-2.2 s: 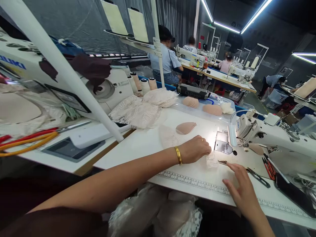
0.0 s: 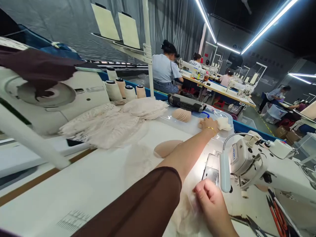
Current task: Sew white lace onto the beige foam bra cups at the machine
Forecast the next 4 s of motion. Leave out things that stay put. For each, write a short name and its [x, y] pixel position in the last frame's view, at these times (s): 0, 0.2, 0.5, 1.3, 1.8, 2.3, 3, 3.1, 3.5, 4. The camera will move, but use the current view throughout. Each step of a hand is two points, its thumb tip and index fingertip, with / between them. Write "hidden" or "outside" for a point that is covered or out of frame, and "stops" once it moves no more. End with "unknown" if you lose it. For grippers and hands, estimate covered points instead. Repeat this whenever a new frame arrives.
stack of beige foam bra cups: hidden hidden [213, 140] [199, 152] stops
stack of beige foam bra cups: [182, 115] [182, 115] [182, 115] [180, 115] [174, 125] [165, 140] stops
white lace piece: [189, 207] [187, 207] [187, 202] [186, 203] [186, 204] [187, 202] [195, 214] [194, 220] [191, 230] [207, 193]
beige foam bra cup: hidden hidden hidden hidden hidden [194, 147] [184, 199] [186, 205] [194, 216] [211, 186]
right hand: [198, 185]/[195, 198] [197, 185]/[195, 197] [198, 187]/[196, 196] [197, 191]/[196, 204] [197, 190]/[196, 200] [201, 186]/[199, 193] [210, 181]/[202, 189] [202, 189]/[200, 193] [207, 211]/[205, 212] [211, 197]/[205, 201]

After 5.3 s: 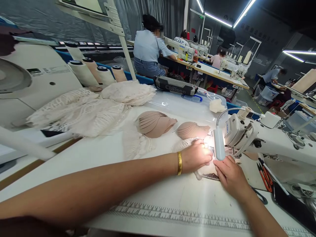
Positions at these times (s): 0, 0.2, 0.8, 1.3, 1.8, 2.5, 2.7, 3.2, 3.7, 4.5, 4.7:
white lace piece: [205, 171] [205, 170] [206, 170] [205, 168] [209, 172] [189, 211] [183, 198] [187, 189] [190, 189] [211, 221] [204, 200]
beige foam bra cup: [209, 167] [209, 166] [210, 167] [209, 164] [205, 178] [195, 219] [188, 200] [193, 193] [197, 192] [214, 212] [209, 184]
left hand: [209, 162]/[206, 162] [210, 158]/[209, 160] [206, 158]/[211, 162] [210, 154]/[210, 159] [198, 179]/[209, 177] [186, 224]/[201, 194] [185, 189]/[193, 177] [185, 171]/[188, 170] [191, 176]/[194, 169] [194, 227]/[202, 230] [190, 181]/[193, 195]
right hand: [219, 167]/[213, 165] [219, 165]/[213, 162] [220, 166]/[214, 165] [219, 164]/[214, 161] [210, 169]/[212, 156] [214, 189]/[208, 169] [202, 197]/[211, 169] [204, 194]/[214, 169] [209, 195]/[220, 169] [218, 187]/[216, 175] [216, 170]/[211, 175]

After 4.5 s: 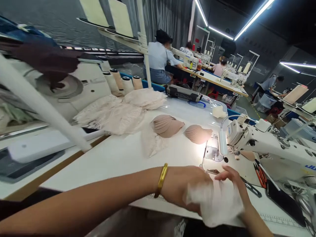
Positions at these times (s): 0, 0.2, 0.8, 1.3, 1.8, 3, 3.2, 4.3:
white lace piece: [215, 201] [208, 189] [217, 186] [216, 185] [216, 185] [212, 169] [213, 168] [215, 165]
beige foam bra cup: [217, 196] [212, 177] [216, 171] [217, 169] [217, 169] [215, 160] [215, 159] [217, 162]
left hand: [203, 203]/[209, 205] [196, 174]/[199, 185] [201, 175]/[207, 180] [204, 173]/[207, 177] [204, 173]/[206, 177] [199, 158]/[206, 161] [202, 158]/[207, 160] [203, 169]/[204, 166]
right hand: [220, 179]/[218, 169] [218, 166]/[214, 170] [225, 165]/[216, 163] [226, 164]/[218, 162] [226, 163]/[220, 164] [228, 164]/[220, 162] [229, 160]/[223, 156] [228, 164]/[221, 162]

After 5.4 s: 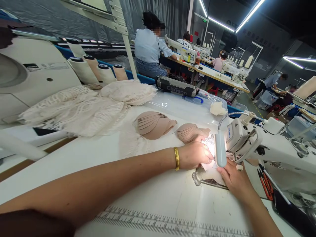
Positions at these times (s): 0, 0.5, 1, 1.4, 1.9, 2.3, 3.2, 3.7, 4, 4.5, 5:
white lace piece: [208, 171] [210, 172] [212, 171] [212, 171] [213, 171] [210, 169] [210, 149] [212, 145] stops
beige foam bra cup: [212, 169] [214, 168] [216, 168] [216, 168] [216, 169] [213, 163] [212, 144] stops
white lace piece: [137, 144] [137, 144] [137, 144] [137, 144] [137, 144] [137, 144] [137, 144] [137, 144] [143, 155] [179, 205] [177, 208]
left hand: [201, 160]/[207, 166] [201, 160]/[206, 166] [200, 161]/[207, 167] [198, 162]/[209, 167] [199, 164]/[205, 167] [206, 169]/[204, 167] unknown
right hand: [220, 167]/[215, 159] [228, 167]/[227, 166] [228, 165]/[227, 164] [228, 166]/[227, 164] [228, 168]/[227, 167] [222, 173]/[219, 171] [219, 169]/[215, 164] [216, 180]/[214, 172] [195, 196]/[191, 185] [183, 201]/[182, 191] [179, 210]/[182, 204]

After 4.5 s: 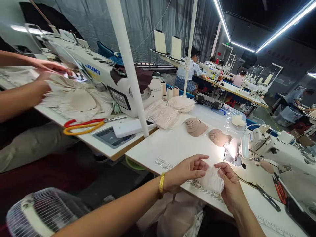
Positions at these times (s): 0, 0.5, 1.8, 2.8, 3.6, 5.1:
white lace piece: [211, 179] [211, 179] [205, 172] [224, 170] stops
beige foam bra cup: hidden hidden [209, 155] [228, 164] [229, 165] [230, 166]
left hand: [204, 172]/[207, 159] [215, 174]/[214, 170] [207, 148]/[203, 148] [219, 164]/[218, 167] [226, 167]/[220, 167] [232, 161]/[227, 162]
right hand: [219, 170]/[216, 168] [217, 174]/[217, 175] [225, 152]/[219, 157] [233, 168]/[226, 164] [236, 173]/[227, 169] [238, 168]/[233, 166]

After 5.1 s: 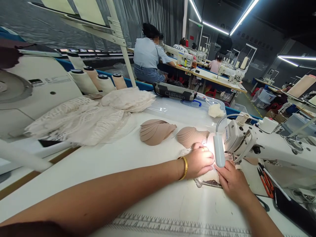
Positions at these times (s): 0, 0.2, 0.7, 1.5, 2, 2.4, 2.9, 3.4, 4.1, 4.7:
white lace piece: [206, 176] [206, 176] [207, 175] [182, 188] [193, 192] [193, 196] [204, 186] [206, 204] [210, 201] [211, 189]
beige foam bra cup: [210, 173] [210, 173] [211, 171] [191, 199] [202, 197] [200, 200] [210, 192] [213, 176] [214, 174] [215, 171]
left hand: [212, 166]/[207, 168] [212, 166]/[207, 168] [210, 163]/[208, 162] [182, 177]/[185, 173] [190, 194]/[194, 177] [192, 185]/[197, 180] [201, 204]/[210, 190] [197, 186]/[199, 191] [199, 182]/[200, 188] [200, 177]/[200, 180]
right hand: [221, 172]/[215, 171] [223, 173]/[215, 171] [222, 171]/[216, 168] [203, 209]/[215, 179] [218, 189]/[220, 170] [207, 198]/[220, 171] [210, 206]/[222, 170] [224, 174]/[213, 175] [226, 172]/[215, 168] [228, 173]/[217, 167]

